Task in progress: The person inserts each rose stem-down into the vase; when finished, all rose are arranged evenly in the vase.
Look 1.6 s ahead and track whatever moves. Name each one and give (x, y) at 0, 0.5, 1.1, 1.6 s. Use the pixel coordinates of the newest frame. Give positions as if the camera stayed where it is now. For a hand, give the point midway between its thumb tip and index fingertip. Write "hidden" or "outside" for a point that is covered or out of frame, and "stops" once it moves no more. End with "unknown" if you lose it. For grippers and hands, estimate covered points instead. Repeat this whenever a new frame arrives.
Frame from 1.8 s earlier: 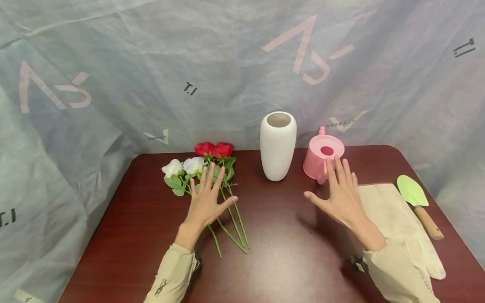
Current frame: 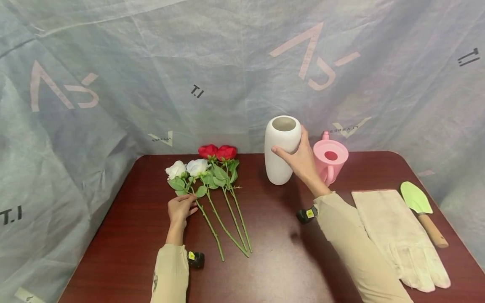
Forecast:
cream white rose: (190, 193) (186, 191) (171, 175) (177, 155)
left hand: (196, 195) (193, 194) (176, 175) (181, 153)

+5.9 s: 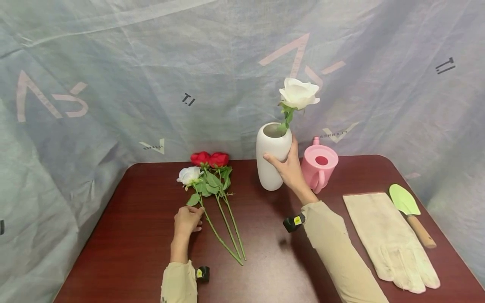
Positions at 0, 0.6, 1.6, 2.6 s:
bluish white rose: (200, 198) (196, 197) (173, 194) (170, 177)
left hand: (204, 209) (205, 208) (183, 195) (179, 171)

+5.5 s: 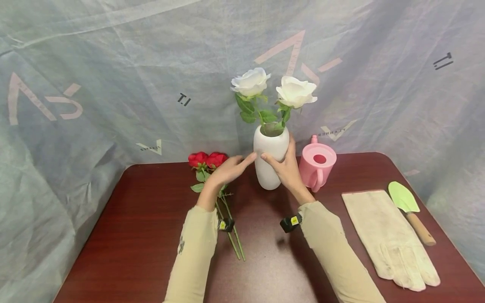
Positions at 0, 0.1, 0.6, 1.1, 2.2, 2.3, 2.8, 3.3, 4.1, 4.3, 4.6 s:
red rose with broad leaves: (203, 173) (203, 173) (203, 173) (210, 189) (185, 182) (185, 179) (178, 162) (170, 133) (173, 106) (181, 106) (201, 101)
left hand: (255, 156) (243, 164) (210, 196) (221, 201) (201, 191) (201, 187) (198, 167) (192, 135) (209, 112) (218, 112) (239, 115)

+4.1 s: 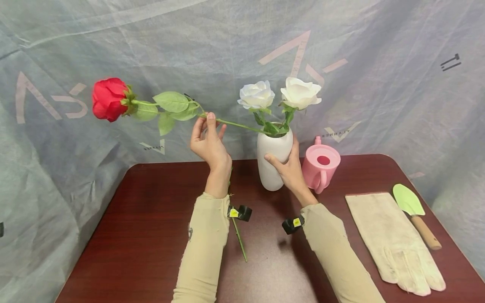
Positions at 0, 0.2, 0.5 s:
red rose with broad leaves: (178, 109) (186, 108) (205, 103)
left hand: (213, 112) (222, 113) (243, 116)

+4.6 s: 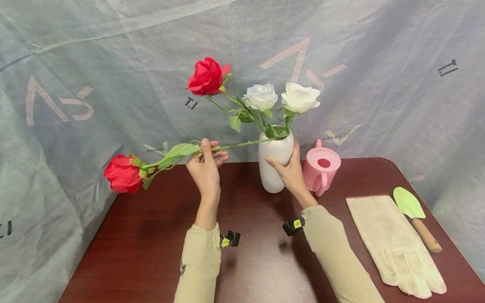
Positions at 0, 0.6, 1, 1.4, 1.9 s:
red rose with folded leaves: (187, 152) (202, 138) (207, 134) (210, 136) (221, 110)
left hand: (215, 141) (238, 136) (247, 135) (254, 137) (267, 127)

